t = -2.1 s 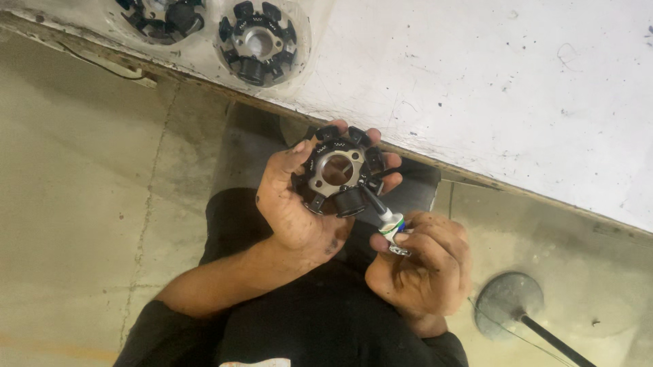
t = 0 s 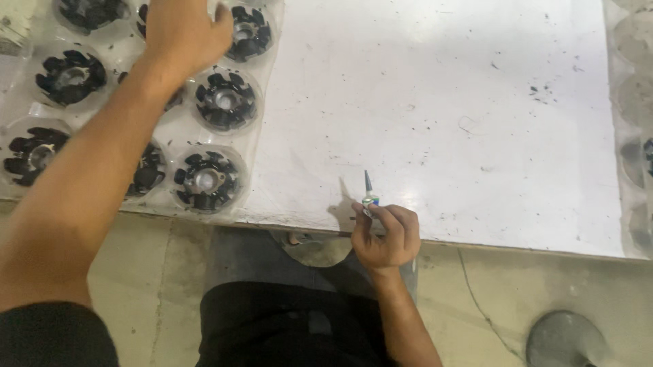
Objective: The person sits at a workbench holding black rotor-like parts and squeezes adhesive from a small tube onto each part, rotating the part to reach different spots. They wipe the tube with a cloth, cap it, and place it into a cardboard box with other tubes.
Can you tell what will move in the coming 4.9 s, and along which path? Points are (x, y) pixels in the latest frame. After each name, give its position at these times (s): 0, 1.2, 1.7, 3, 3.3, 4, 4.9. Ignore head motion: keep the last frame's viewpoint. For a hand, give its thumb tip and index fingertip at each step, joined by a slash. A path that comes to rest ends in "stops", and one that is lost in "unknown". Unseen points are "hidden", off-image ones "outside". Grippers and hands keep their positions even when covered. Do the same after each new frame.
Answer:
black stator with metal hub: hidden hidden hidden hidden hidden (239, 251) (261, 291)
squeezed adhesive tube with dark nozzle: (370, 202) (313, 264) (310, 256) (359, 203) (358, 201) (331, 290) (337, 322)
right hand: (359, 201)/(374, 207) (332, 256)/(324, 247) (309, 260)/(321, 252) (354, 203)/(357, 212) (358, 204)/(358, 210) (333, 289)/(341, 268) (338, 319)/(347, 331)

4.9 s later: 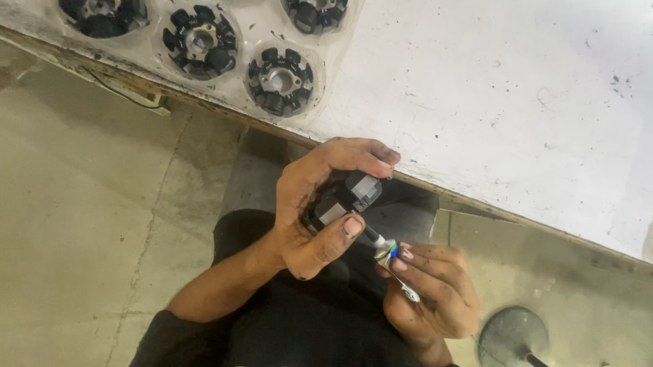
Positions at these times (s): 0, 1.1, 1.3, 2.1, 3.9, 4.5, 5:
black stator with metal hub: (342, 202) (345, 181) (345, 178) (353, 185) outside stops
squeezed adhesive tube with dark nozzle: (389, 255) (389, 251) (418, 242) (397, 243) (473, 128) (643, 333) (637, 310)
left hand: (356, 222)/(375, 173) (320, 169)/(356, 147) (303, 156)/(351, 140) (316, 157)/(366, 154) outside (612, 133)/(595, 119) (616, 127)/(612, 125)
right hand: (386, 253)/(402, 263) (402, 256)/(410, 258) (421, 250)/(442, 243) (383, 247)/(400, 265) (468, 133)/(494, 133) outside outside/(649, 286)

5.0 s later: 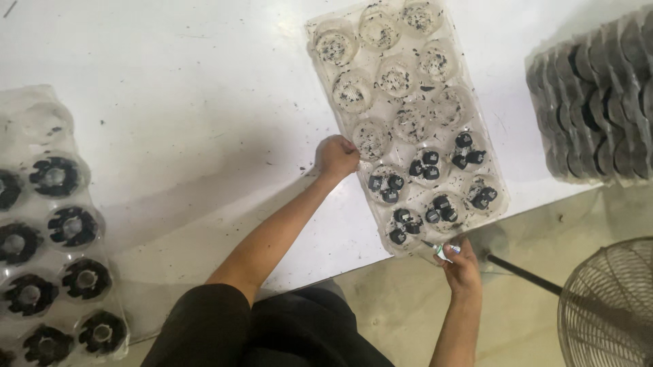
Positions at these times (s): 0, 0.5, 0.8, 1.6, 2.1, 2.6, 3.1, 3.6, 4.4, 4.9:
squeezed adhesive tube with dark nozzle: (444, 251) (367, 163) (275, 99) (227, 139) (270, 199) (225, 215) (129, 258) (25, 355) outside outside
clear plastic tray of small black parts: (406, 122) (265, 64) (152, 3) outside stops
left hand: (356, 147)/(352, 147) (231, 99)/(225, 97) (114, 48)/(113, 50) (148, 125)/(124, 107) (232, 214)/(228, 203) (232, 221)/(231, 215) (147, 260)/(142, 255) (67, 349)/(36, 348) outside outside
right hand: (444, 243)/(453, 223) (362, 159)/(368, 134) (266, 89)/(273, 66) (228, 136)/(232, 122) (276, 193)/(275, 181) (239, 209)/(240, 201) (154, 253)/(156, 245) (47, 333)/(47, 325) outside outside

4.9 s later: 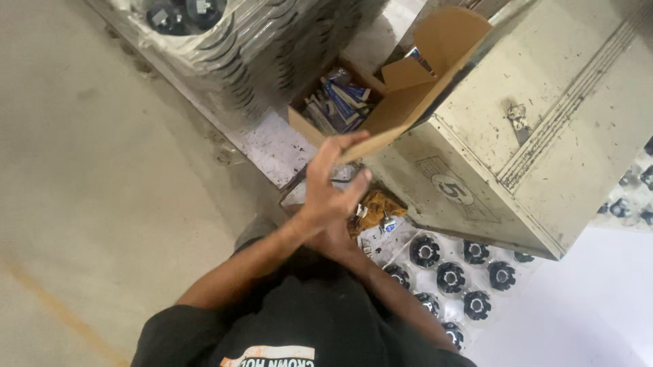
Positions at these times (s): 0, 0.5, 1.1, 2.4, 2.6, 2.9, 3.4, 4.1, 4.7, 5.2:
blue and white adhesive tube: hidden hidden hidden (316, 141) (317, 147) (318, 144) (356, 123) (365, 138) (364, 132) (360, 130)
left hand: (365, 172)/(358, 135) (336, 224)/(365, 167) (326, 211)/(366, 160) (303, 161)/(315, 163) (305, 165)/(315, 170) (306, 157)/(318, 142) (341, 126)/(346, 105) (348, 124)/(345, 94) (335, 114)/(343, 102) (330, 105)/(342, 84)
right hand: (299, 220)/(302, 210) (313, 110)/(321, 94) (323, 63)/(317, 62) (310, 125)/(332, 114) (312, 135)/(334, 114) (321, 130)/(344, 117) (358, 128)/(365, 110) (362, 138)/(381, 123) (358, 131)/(377, 119) (357, 126)/(379, 114)

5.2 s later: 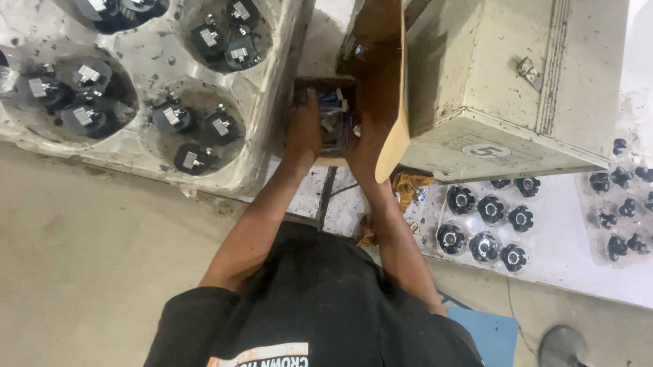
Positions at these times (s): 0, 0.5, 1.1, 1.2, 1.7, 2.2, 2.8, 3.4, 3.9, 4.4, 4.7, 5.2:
blue and white adhesive tube: (357, 131) (356, 138) (355, 149) (356, 150) (359, 152) hidden hidden hidden hidden hidden hidden hidden
silver-white adhesive tube: hidden (332, 139) (324, 146) (322, 152) (317, 207) (318, 192) stops
small clear plastic bag: hidden hidden hidden hidden hidden hidden (314, 146) (311, 131) (312, 138) (314, 142) (311, 141) (313, 134)
left hand: (313, 120)/(312, 95) (320, 131)/(322, 119) (328, 144)/(315, 119) (326, 146)/(311, 121) (316, 186)/(303, 175) (309, 205)/(288, 172) (323, 158)/(314, 152) (321, 150)/(318, 145) (300, 146)/(305, 131) (303, 143)/(313, 141) (294, 138)/(304, 130) (298, 118)/(309, 119)
right hand: (351, 128)/(368, 109) (335, 164)/(341, 136) (332, 169)/(330, 155) (330, 179)/(335, 168) (348, 148)/(373, 135) (308, 113)/(309, 94) (329, 146)/(336, 150) (324, 153)/(326, 147) (324, 149)/(325, 145) (319, 154)/(327, 144) (315, 158)/(326, 147) (320, 149)/(332, 136)

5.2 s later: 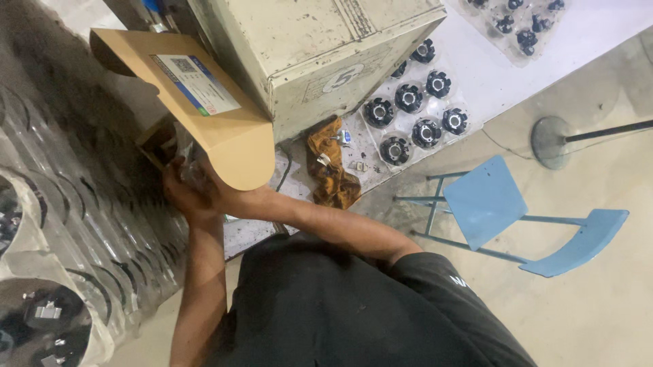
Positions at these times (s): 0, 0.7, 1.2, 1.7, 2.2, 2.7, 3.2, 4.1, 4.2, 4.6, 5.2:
small translucent nozzle: hidden (223, 204) (242, 253) (258, 252) (291, 222) (289, 225) (293, 227) (293, 226) (291, 225) (289, 223) (288, 220)
metal razor blade: (360, 166) (360, 166) (360, 166) (360, 166) (360, 167) (358, 200) (304, 226) (301, 223) (301, 222) (299, 220) (303, 212)
left hand: (172, 166)/(185, 156) (226, 223)/(217, 207) (242, 257)/(236, 245) (264, 250)/(253, 246) (295, 222)/(291, 217) (289, 227)/(287, 226) (290, 229)/(289, 229) (290, 231)/(289, 230) (290, 231)/(289, 229) (290, 229)/(288, 228) (285, 226)/(283, 225)
right hand: (205, 185)/(203, 166) (232, 209)/(226, 202) (257, 230)/(258, 215) (289, 190)/(287, 184) (363, 164)/(362, 159) (344, 193)/(343, 190) (308, 227)/(305, 224) (306, 224)/(300, 221) (308, 224)/(301, 222) (305, 221)/(299, 218) (306, 214)/(305, 207)

